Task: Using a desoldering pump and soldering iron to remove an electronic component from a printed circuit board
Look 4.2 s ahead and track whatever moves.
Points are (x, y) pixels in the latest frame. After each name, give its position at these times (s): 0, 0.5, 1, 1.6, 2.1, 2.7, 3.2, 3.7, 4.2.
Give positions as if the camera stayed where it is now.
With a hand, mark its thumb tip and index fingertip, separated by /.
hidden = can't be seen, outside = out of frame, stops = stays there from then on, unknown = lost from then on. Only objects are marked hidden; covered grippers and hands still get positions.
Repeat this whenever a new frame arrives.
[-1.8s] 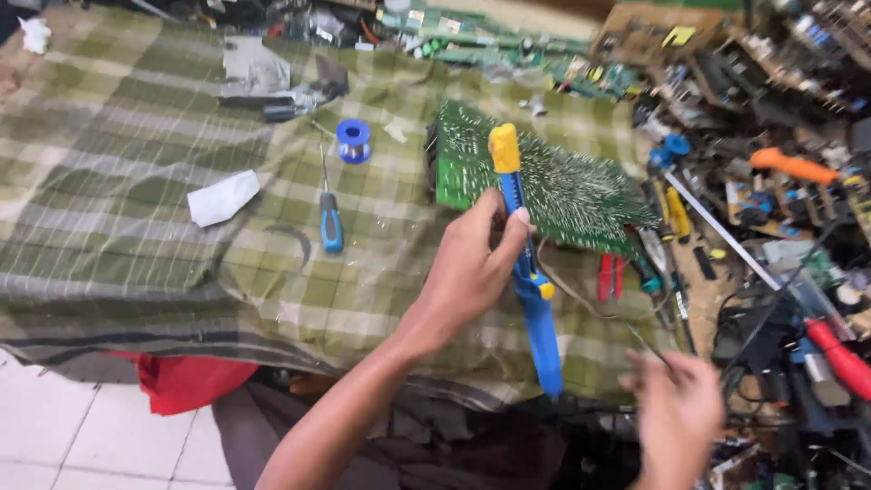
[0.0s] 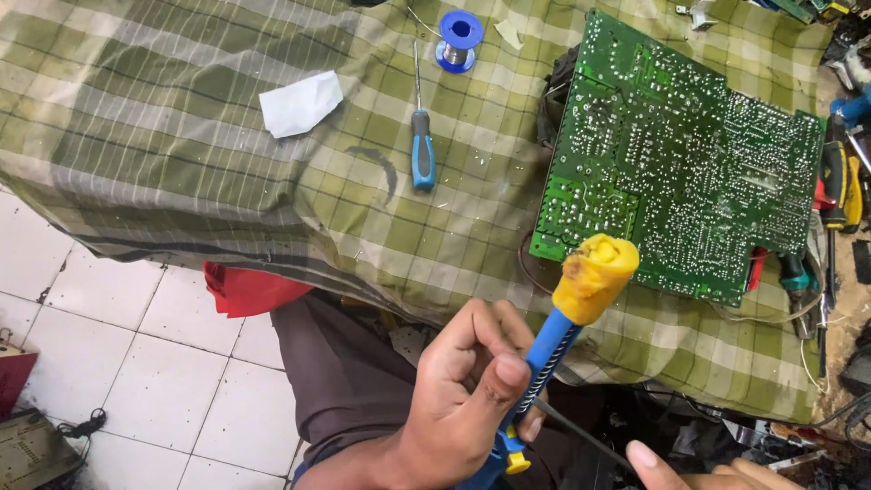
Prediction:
blue and yellow desoldering pump: (524, 388) (526, 384) (544, 360) (537, 352) (550, 357) (564, 370) (629, 432) (640, 423) (609, 389)
thin dark metal pick tool: hidden hidden hidden (603, 405) (621, 417) (655, 426) (710, 382) (740, 359) (726, 366)
left hand: (514, 361)/(506, 367) (518, 361)/(504, 365) (538, 361)/(521, 364) (539, 376)/(526, 345) (560, 376)/(538, 352) (575, 391)/(547, 362) (645, 459)/(613, 418) (652, 452)/(619, 430) (612, 413)/(583, 408)

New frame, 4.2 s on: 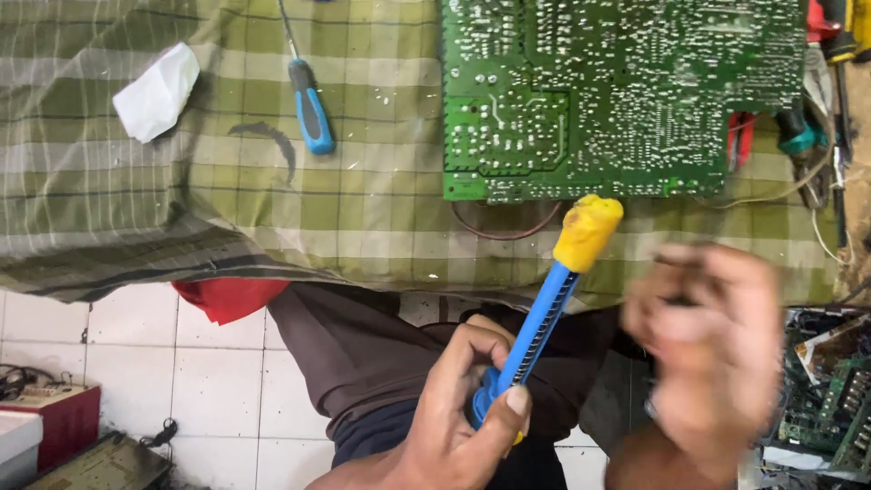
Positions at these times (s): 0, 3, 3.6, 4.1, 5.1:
blue and yellow desoldering pump: (524, 354) (485, 346) (479, 340) (497, 353) (505, 359)
thin dark metal pick tool: (676, 289) hidden (579, 403) (552, 411) (549, 418)
left hand: (518, 386)/(504, 377) (483, 376)/(464, 359) (485, 373)/(462, 357) (505, 390)/(482, 368) (516, 391)/(490, 376)

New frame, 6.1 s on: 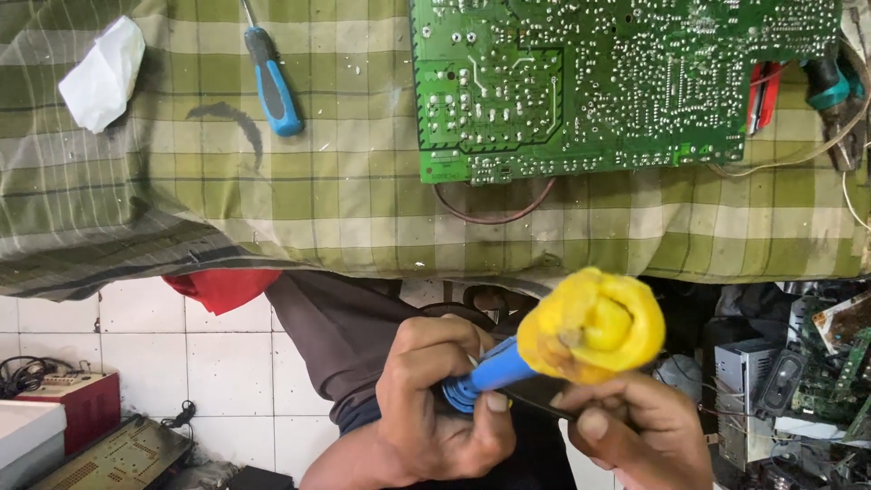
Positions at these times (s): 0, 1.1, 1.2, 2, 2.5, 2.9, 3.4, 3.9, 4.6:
blue and yellow desoldering pump: (501, 367) (504, 336) (509, 337) (512, 346) (556, 352) (568, 357) (565, 355) (555, 353) (494, 333)
thin dark metal pick tool: (550, 408) (636, 358) (628, 344) (658, 285) (671, 317) (674, 334) (660, 344) (640, 334) (647, 366)
left hand: (495, 393)/(466, 369) (484, 379)/(484, 353) (481, 381)/(491, 355) (499, 380)/(489, 361) (540, 390)/(523, 357) (547, 398)/(539, 354) (555, 390)/(541, 357) (547, 383)/(532, 360) (480, 380)/(471, 347)
right hand: (589, 421)/(562, 406) (646, 373)/(650, 353) (637, 361)/(639, 342) (655, 336)/(652, 287) (611, 362)/(638, 313) (601, 348)/(598, 317) (600, 351)/(604, 321) (582, 344)/(607, 308) (665, 375)/(663, 353)

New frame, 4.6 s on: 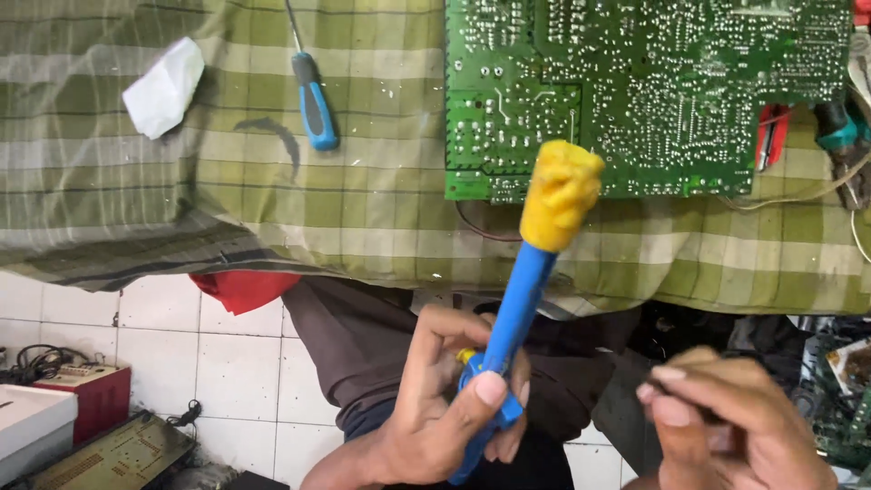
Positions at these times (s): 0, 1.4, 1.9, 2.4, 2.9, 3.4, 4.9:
blue and yellow desoldering pump: (506, 338) (506, 387) (512, 391) (514, 388) (499, 372) (506, 362) (506, 344)
thin dark metal pick tool: (648, 381) (597, 451) (596, 451) (594, 451) (547, 406) (544, 393) (582, 389)
left hand: (491, 378)/(484, 350) (491, 420)/(475, 388) (490, 421)/(476, 385) (490, 416)/(471, 381) (487, 398)/(469, 365) (496, 392)/(478, 366) (497, 382)/(484, 357)
right hand: (665, 391)/(664, 370) (634, 452)/(640, 481) unknown

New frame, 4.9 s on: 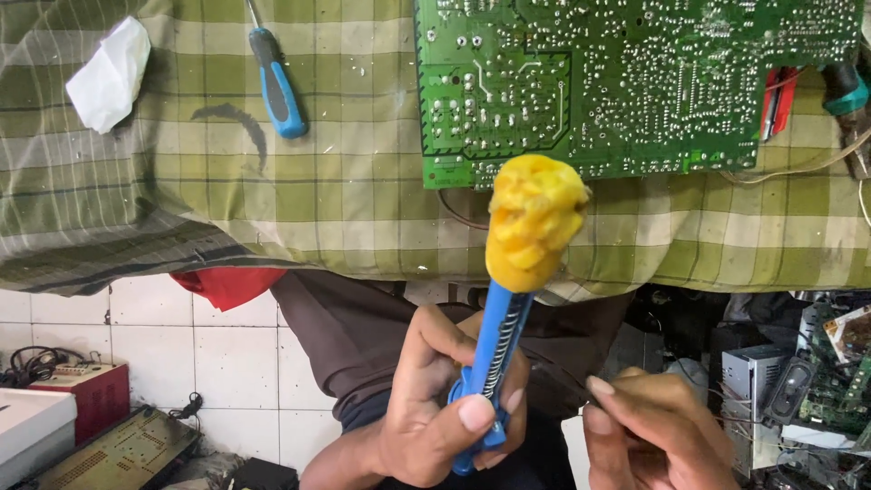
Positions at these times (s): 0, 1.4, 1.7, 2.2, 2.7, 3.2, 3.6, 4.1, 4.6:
blue and yellow desoldering pump: (493, 357) (490, 355) (492, 352) (494, 352) (492, 343) (493, 349) (496, 348) (507, 342) (516, 314)
thin dark metal pick tool: (578, 391) (547, 415) (545, 410) (535, 402) (535, 390) (530, 400) (525, 398) (536, 394) (573, 395)
left hand: (483, 403)/(469, 370) (462, 392)/(470, 366) (468, 388)/(471, 365) (474, 389)/(472, 367) (490, 383)/(467, 355) (493, 388)/(474, 362) (499, 386)/(476, 359) (500, 379)/(479, 350) (500, 345)/(468, 323)
right hand: (600, 402)/(598, 383) (578, 429)/(568, 412) (562, 441)/(564, 400) (551, 410)/(559, 402) (551, 411)/(554, 394) (542, 413)/(544, 403) (536, 416)/(540, 398) (544, 405)/(553, 395) (589, 412)/(589, 384)

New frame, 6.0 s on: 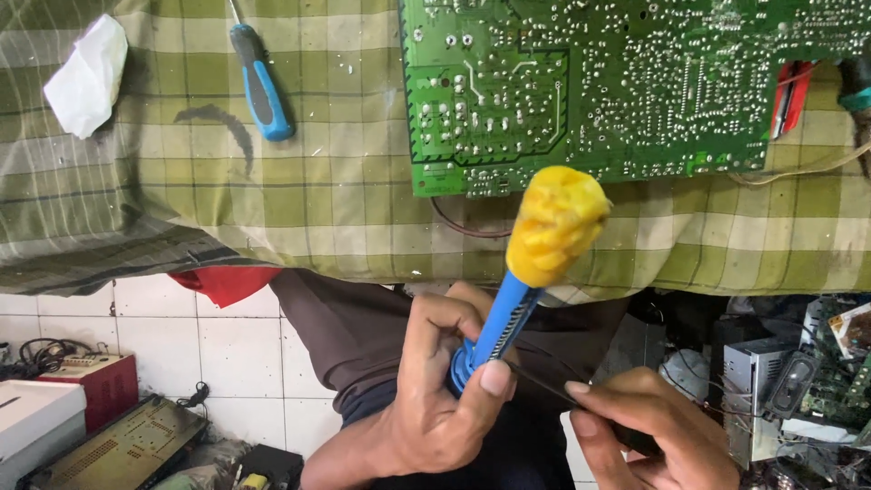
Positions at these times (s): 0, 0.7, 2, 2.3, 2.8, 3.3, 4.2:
blue and yellow desoldering pump: (499, 328) (555, 365) (490, 351) (493, 351) (491, 358) (506, 375) (502, 349)
thin dark metal pick tool: (572, 402) (680, 270) (555, 409) (555, 411) (550, 415) (552, 423) (541, 407)
left hand: (499, 370)/(477, 346) (551, 412)/(536, 387) (480, 395)/(472, 374) (478, 396)/(465, 378) (476, 403)/(461, 383) (483, 406)/(464, 384) (486, 391)/(468, 371)
right hand: (577, 405)/(571, 388) (610, 336)/(614, 294) (578, 422)/(562, 409) (577, 453)/(565, 407) (571, 450)/(557, 410) (575, 438)/(558, 427) (551, 434)/(553, 402)

